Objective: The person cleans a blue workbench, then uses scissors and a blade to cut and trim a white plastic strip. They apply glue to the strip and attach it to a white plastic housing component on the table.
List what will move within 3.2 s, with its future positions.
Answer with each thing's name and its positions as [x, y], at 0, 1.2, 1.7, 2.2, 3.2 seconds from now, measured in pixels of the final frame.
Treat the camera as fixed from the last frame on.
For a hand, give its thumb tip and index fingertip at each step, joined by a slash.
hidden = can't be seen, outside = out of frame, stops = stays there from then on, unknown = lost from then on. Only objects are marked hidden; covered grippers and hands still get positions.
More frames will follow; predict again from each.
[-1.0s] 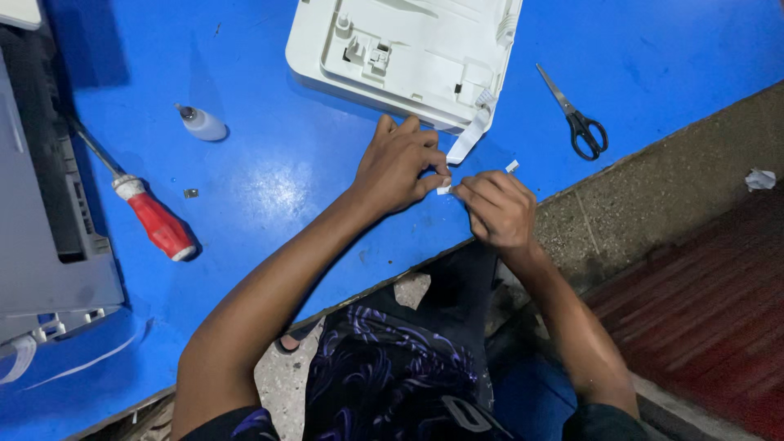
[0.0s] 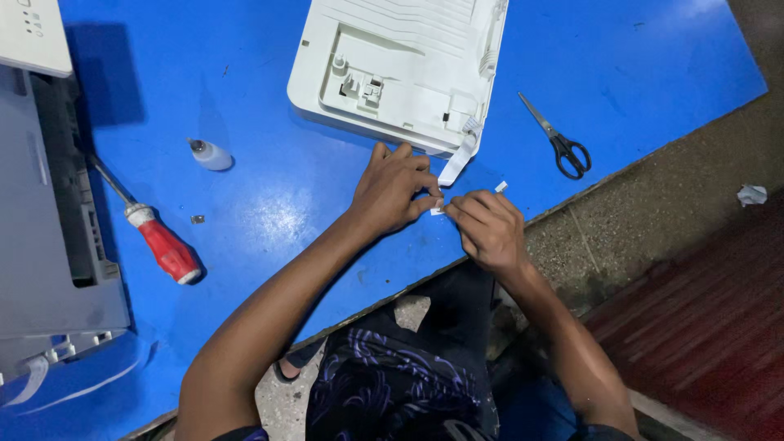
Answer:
small dark blade: [445, 209] [446, 216] [445, 210] [446, 216] [466, 216]
right hand: [461, 228]/[451, 209] [461, 229]/[449, 213] [461, 227]/[451, 211] [462, 231]/[450, 213] [470, 215]/[479, 192]

